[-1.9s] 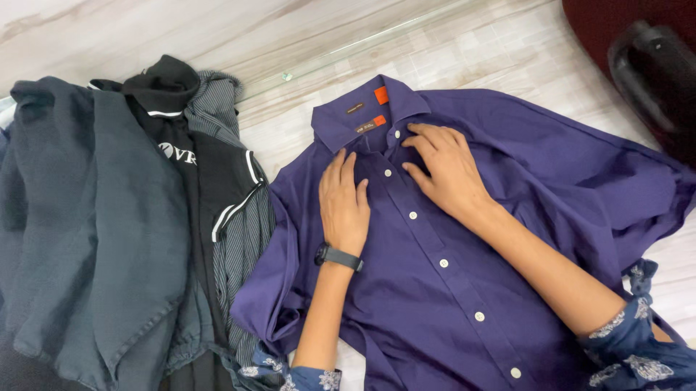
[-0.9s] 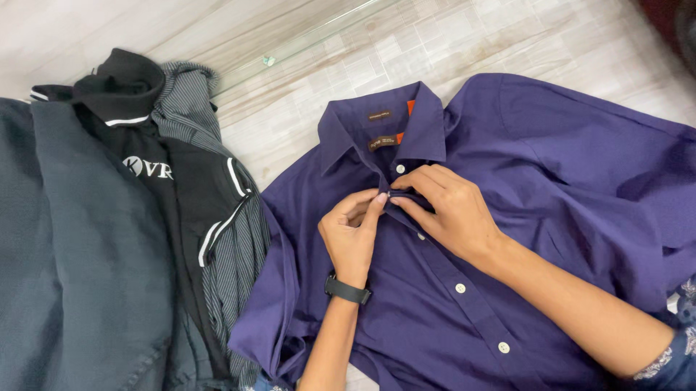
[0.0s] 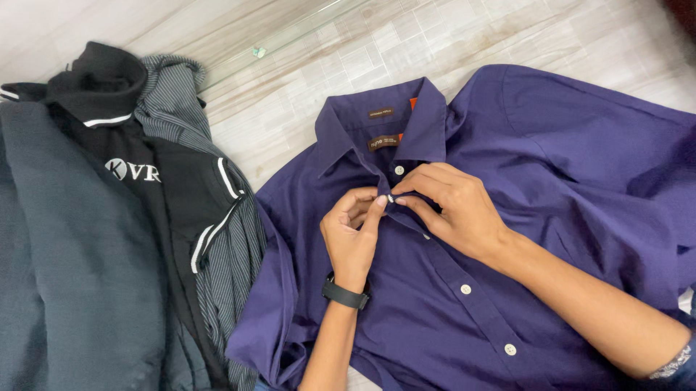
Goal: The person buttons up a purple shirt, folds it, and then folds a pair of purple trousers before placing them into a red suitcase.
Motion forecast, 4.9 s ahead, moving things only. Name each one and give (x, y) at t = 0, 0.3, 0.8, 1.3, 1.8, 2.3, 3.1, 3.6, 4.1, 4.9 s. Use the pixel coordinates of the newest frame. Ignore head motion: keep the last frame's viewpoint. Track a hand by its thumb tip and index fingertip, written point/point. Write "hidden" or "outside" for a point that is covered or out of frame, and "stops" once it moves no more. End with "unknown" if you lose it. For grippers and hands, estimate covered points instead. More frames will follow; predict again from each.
purple button-up shirt: (473, 266) (471, 260) (469, 258) (475, 261) (482, 259) (484, 258) (464, 254) (467, 248) (464, 242) (459, 244)
left hand: (382, 198)/(381, 194) (368, 187)/(366, 182) (390, 191)/(372, 151) (389, 189)/(372, 150) (388, 191)/(368, 152) (391, 187)/(356, 151) (419, 188)/(390, 184) (418, 191)/(398, 196) (397, 193)/(394, 194) (392, 196)/(395, 199)
right hand: (404, 201)/(402, 191) (417, 178)/(420, 170) (413, 179)/(407, 130) (424, 163)/(411, 121) (423, 164)/(410, 119) (432, 168)/(419, 122) (425, 193)/(411, 166) (441, 192)/(422, 178) (414, 217)/(408, 185) (410, 206)/(410, 191)

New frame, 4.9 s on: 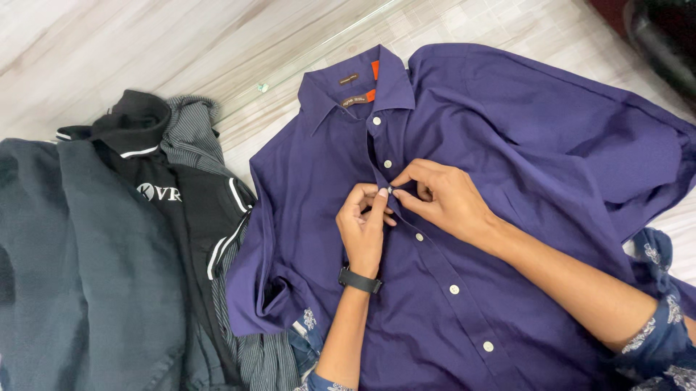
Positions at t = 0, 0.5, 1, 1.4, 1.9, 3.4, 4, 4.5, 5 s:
purple button-up shirt: (444, 226) (445, 228) (442, 224) (440, 220) (421, 193) (423, 201) (415, 198) stops
left hand: (383, 189)/(386, 192) (386, 189)/(388, 188) (382, 188)/(376, 178) (383, 185)/(356, 156) (365, 149)/(338, 122) (387, 192)/(382, 191) (382, 195)/(381, 194) (384, 198)/(384, 198) (389, 200)/(387, 200)
right hand: (397, 195)/(396, 182) (401, 192)/(399, 180) (407, 182)/(412, 172) (411, 179)/(405, 134) (387, 149)/(386, 103) (401, 214)/(388, 173) (398, 200)/(397, 188) (400, 201)/(395, 190) (405, 202)/(397, 189)

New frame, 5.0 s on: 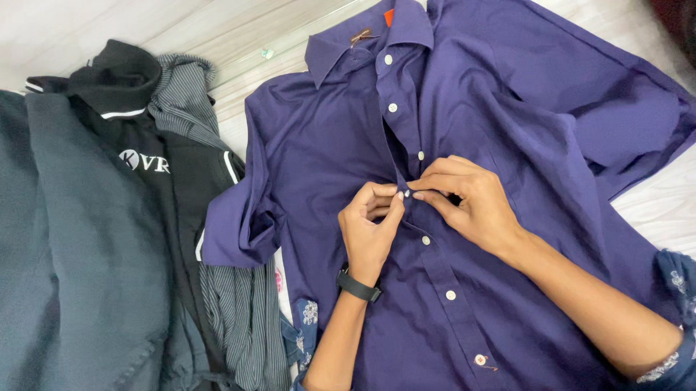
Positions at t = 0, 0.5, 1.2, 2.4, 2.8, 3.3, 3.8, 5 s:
purple button-up shirt: (433, 198) (433, 200) (434, 200) (425, 159) (423, 141) (429, 185) (429, 197) (432, 200)
left hand: (400, 194)/(397, 194) (401, 197)/(398, 197) (401, 199)/(396, 199) (376, 117)/(346, 90) (369, 104)/(340, 77) (370, 150)/(347, 123) (414, 207)/(381, 200) (400, 214)/(393, 210)
right hand: (420, 199)/(413, 184) (421, 202)/(417, 190) (421, 206)/(416, 194) (404, 110)/(424, 55) (399, 94)/(416, 42) (413, 150)/(415, 101) (421, 232)/(408, 197) (419, 219)/(417, 209)

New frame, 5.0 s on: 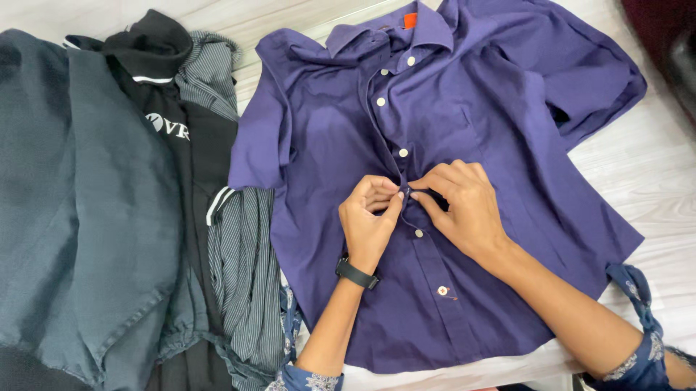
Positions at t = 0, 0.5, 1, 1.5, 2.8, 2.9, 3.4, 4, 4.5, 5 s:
purple button-up shirt: (428, 179) (425, 181) (426, 182) (430, 184) (432, 176) (430, 174) (424, 146) (426, 148) (433, 145) (435, 145)
left hand: (398, 191)/(393, 186) (399, 193)/(382, 201) (399, 193)/(392, 194) (401, 196)/(394, 201) (371, 180)/(358, 160) (369, 174)/(350, 143) (361, 141)/(347, 118) (406, 188)/(397, 188) stops
right hand: (415, 194)/(415, 185) (415, 196)/(413, 188) (418, 195)/(414, 189) (420, 197)/(416, 192) (433, 176)/(434, 168) (432, 173)/(432, 150) (423, 144)/(425, 107) (412, 206)/(409, 162) (416, 195)/(417, 184) (420, 195)/(419, 185)

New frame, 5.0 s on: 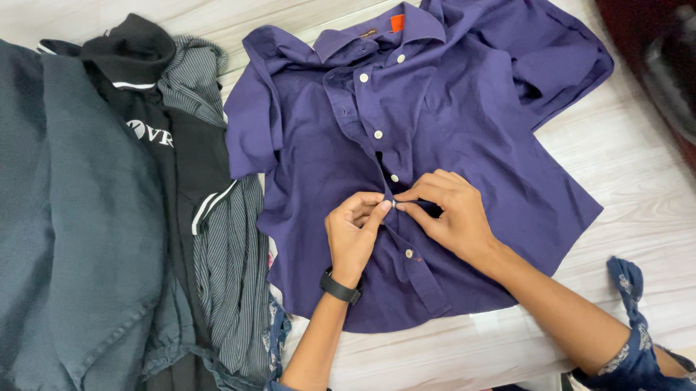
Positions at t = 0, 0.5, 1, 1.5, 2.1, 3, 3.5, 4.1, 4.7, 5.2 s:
left hand: (386, 203)/(384, 199) (387, 205)/(373, 201) (365, 200)/(356, 200) (354, 199)/(348, 197) (354, 199)/(337, 188) (374, 220)/(371, 223) (370, 224)/(367, 226) (375, 224)/(369, 223) (378, 228)/(369, 225) (377, 231)/(368, 226)
right hand: (403, 207)/(402, 198) (403, 211)/(402, 202) (410, 201)/(413, 193) (427, 204)/(418, 189) (392, 244)/(395, 231) (390, 233)/(400, 221) (392, 234)/(390, 221) (394, 229)/(391, 219) (391, 235)/(389, 227) (389, 237)/(389, 229)

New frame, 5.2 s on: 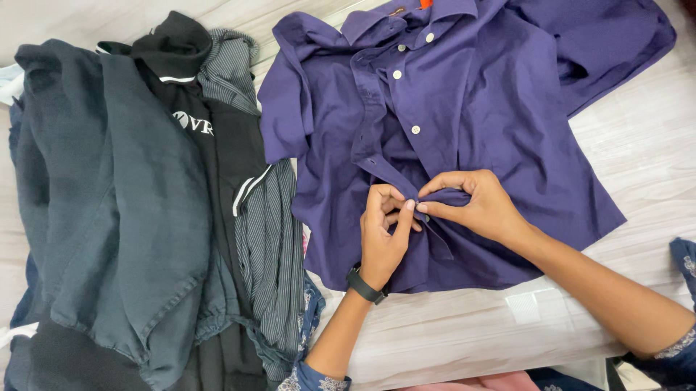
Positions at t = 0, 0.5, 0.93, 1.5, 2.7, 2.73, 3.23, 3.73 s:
purple button-up shirt: (446, 138) (447, 138) (446, 137) (445, 139) (431, 158) (432, 163) (464, 252) (458, 234)
left hand: (411, 201)/(402, 196) (409, 202)/(401, 198) (408, 204)/(400, 199) (407, 203)/(399, 200) (391, 197)/(384, 185) (394, 204)/(386, 195) (396, 255)/(392, 252) (405, 137)/(392, 131)
right hand: (423, 207)/(423, 200) (424, 209)/(423, 201) (426, 214)/(419, 192) (427, 220)/(418, 200) (472, 164)/(470, 148) (473, 170)/(469, 154) (523, 221)/(504, 207) (450, 106)/(469, 110)

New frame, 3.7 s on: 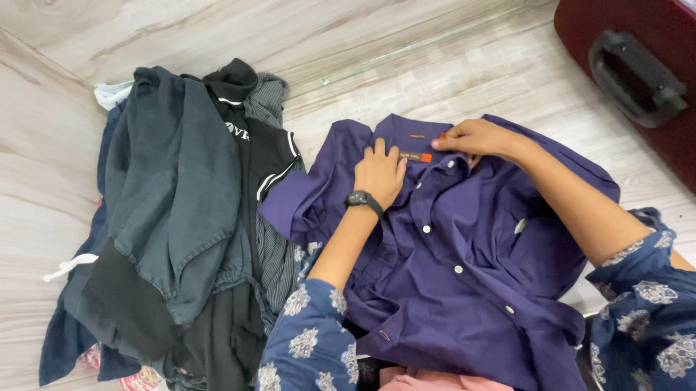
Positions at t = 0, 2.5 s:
purple button-up shirt: (440, 244) (167, 251)
left hand: (404, 159)/(394, 155) (135, 209)/(71, 193)

